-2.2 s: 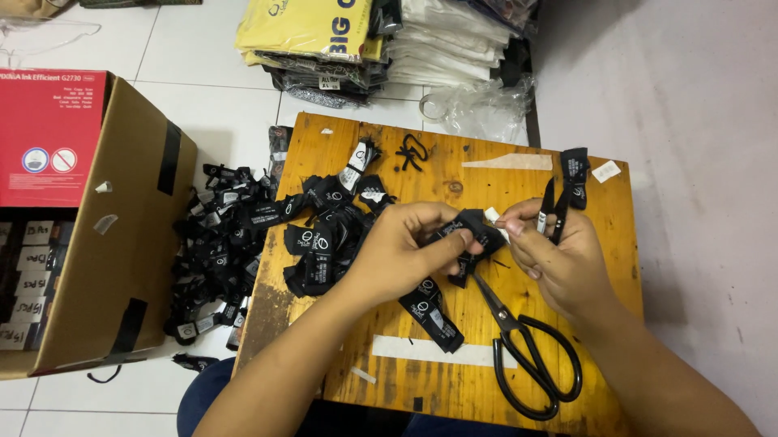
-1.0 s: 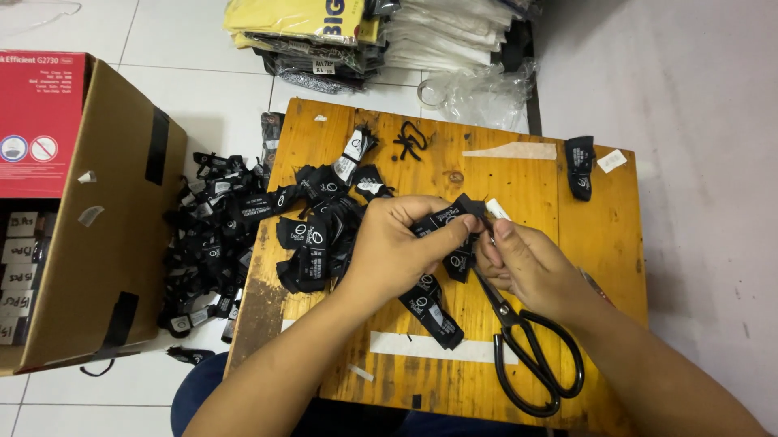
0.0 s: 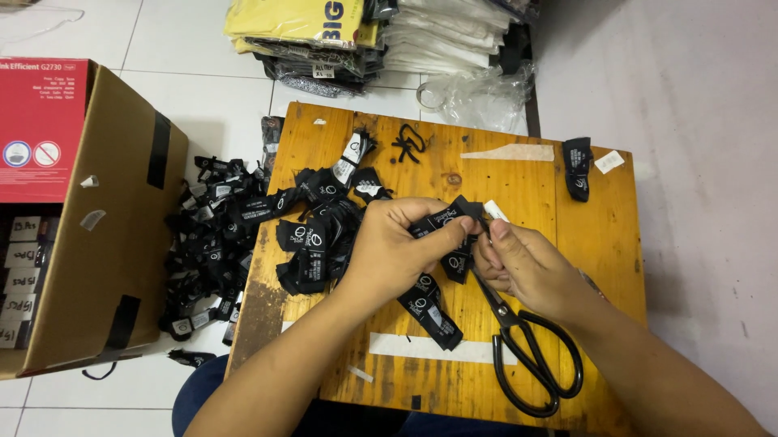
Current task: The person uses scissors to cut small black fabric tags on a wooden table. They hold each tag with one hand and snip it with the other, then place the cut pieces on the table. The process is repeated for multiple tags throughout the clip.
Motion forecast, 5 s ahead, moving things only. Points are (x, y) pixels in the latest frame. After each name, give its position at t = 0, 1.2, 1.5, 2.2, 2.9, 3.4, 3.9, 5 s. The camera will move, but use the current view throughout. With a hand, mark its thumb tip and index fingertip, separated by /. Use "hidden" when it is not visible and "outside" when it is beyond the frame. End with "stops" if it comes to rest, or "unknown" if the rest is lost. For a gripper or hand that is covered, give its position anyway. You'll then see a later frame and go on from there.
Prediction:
black fabric tag: (444, 218) (453, 221) (452, 220) (454, 221) (454, 222) (457, 223) stops
left hand: (468, 224)/(472, 221) (474, 231)/(475, 229) (472, 229)/(476, 226) (475, 231)/(477, 226) (475, 233)/(475, 228) (476, 236)/(478, 230) (478, 236)/(479, 230) (479, 240)/(478, 237)

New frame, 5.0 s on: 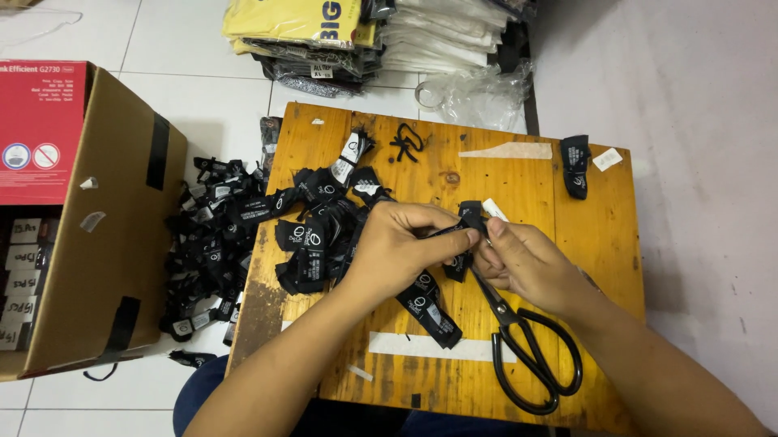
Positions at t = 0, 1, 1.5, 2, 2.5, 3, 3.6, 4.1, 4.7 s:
small black thread snips: (486, 232) (485, 229) (484, 230) (483, 229) (492, 229) (487, 231) (543, 206) (543, 211) (541, 217)
black fabric tag: (456, 226) (457, 225) (457, 227) (457, 226) (452, 216) (451, 218) (447, 221) (461, 229) (477, 237)
left hand: (476, 238)/(475, 235) (476, 239)/(474, 236) (476, 239)/(473, 239) (476, 240)/(475, 236) (469, 231)/(470, 223) (469, 228)/(471, 223) (471, 222)/(479, 213) (473, 256)/(473, 198) (468, 256)/(471, 247)
right hand: (496, 217)/(496, 268) (495, 214)/(497, 267) (493, 216)/(497, 268) (490, 213)/(495, 267) (504, 212)/(500, 268) (500, 215)/(496, 269) (528, 203)/(499, 219) (492, 227)/(492, 212) (486, 240)/(486, 214)

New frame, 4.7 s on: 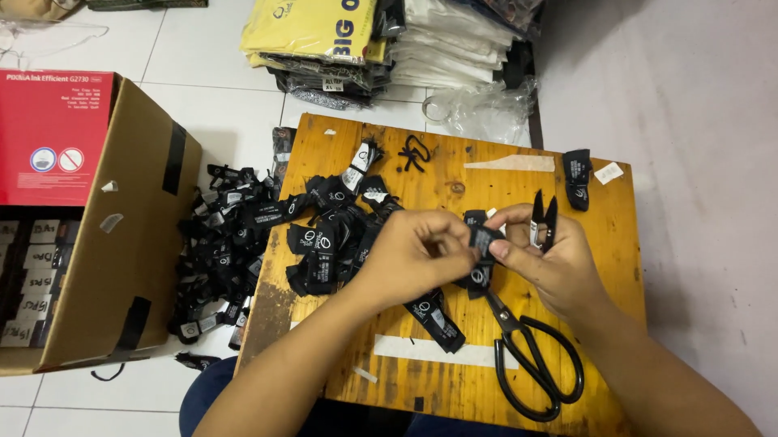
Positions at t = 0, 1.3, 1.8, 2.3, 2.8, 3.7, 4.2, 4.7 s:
small black thread snips: (542, 225) (541, 222) (532, 222) (540, 217) (489, 226) (488, 228) (490, 227) (544, 220)
black fabric tag: (481, 243) (457, 237) (453, 234) (443, 220) (442, 214) (444, 218) (442, 216) (473, 225)
left hand: (472, 260)/(475, 251) (476, 242)/(479, 243) (472, 236)/(478, 238) (467, 221)/(468, 217) (463, 216)/(462, 212) (468, 221)/(465, 215) (462, 218)/(461, 213) (477, 232)/(482, 226)
right hand: (490, 246)/(490, 221) (492, 235)/(487, 223) (488, 238)/(485, 227) (498, 231)/(494, 223) (499, 228)/(488, 262) (501, 222)/(498, 263) (503, 221)/(493, 262) (492, 231)/(495, 216)

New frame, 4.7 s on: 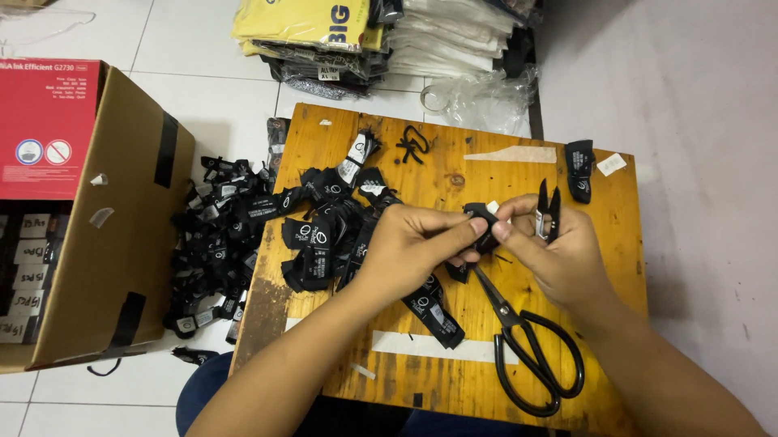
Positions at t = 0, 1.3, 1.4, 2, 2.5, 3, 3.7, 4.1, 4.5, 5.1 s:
small black thread snips: (547, 215) (485, 221) (484, 221) (489, 216) (518, 220) (533, 222) (551, 233) (551, 229) (556, 223) (554, 216)
black fabric tag: (474, 220) (455, 213) (456, 213) (468, 219) (478, 243) stops
black fabric tag: (429, 289) (425, 306) (428, 305) (471, 288) (465, 235) (455, 220) (478, 235) stops
left hand: (479, 227)/(484, 221) (434, 297)/(438, 294) (443, 299)/(447, 296) (463, 266)/(469, 264) (441, 200)/(444, 207) (447, 201)/(444, 200) (495, 247)/(489, 229) (491, 242)/(498, 225) (482, 244)/(491, 225) (478, 240)/(487, 219)
right hand: (493, 226)/(497, 210) (480, 226)/(472, 211) (482, 226)/(476, 212) (492, 228)/(480, 202) (502, 227)/(502, 214) (495, 237)/(486, 218) (493, 245)/(500, 228) (494, 249)/(498, 228) (498, 233)/(498, 222) (503, 228)/(498, 220)

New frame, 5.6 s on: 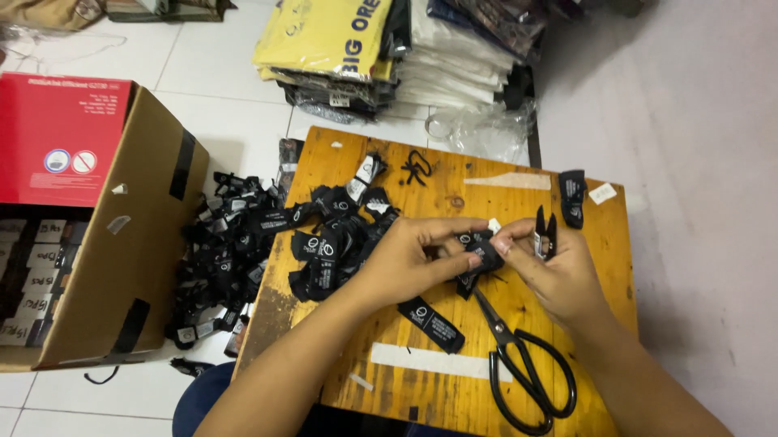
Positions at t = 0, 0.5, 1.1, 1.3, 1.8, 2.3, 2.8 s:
small black thread snips: (545, 235) (527, 241) (530, 248) (521, 236) (521, 236) (493, 218) (493, 219)
black fabric tag: (478, 248) (474, 249) (467, 252) (463, 238) (441, 218) (446, 201) (449, 201)
left hand: (477, 263)/(489, 225) (470, 254)/(476, 237) (481, 264)/(484, 252) (469, 248)/(475, 242) (464, 214)/(474, 216) (474, 200)/(481, 206) (475, 199)/(481, 210)
right hand: (498, 244)/(494, 236) (490, 249)/(479, 234) (491, 255)/(487, 251) (477, 245)/(475, 241) (539, 216)/(488, 250) (503, 210)/(500, 255) (501, 213)/(501, 258)

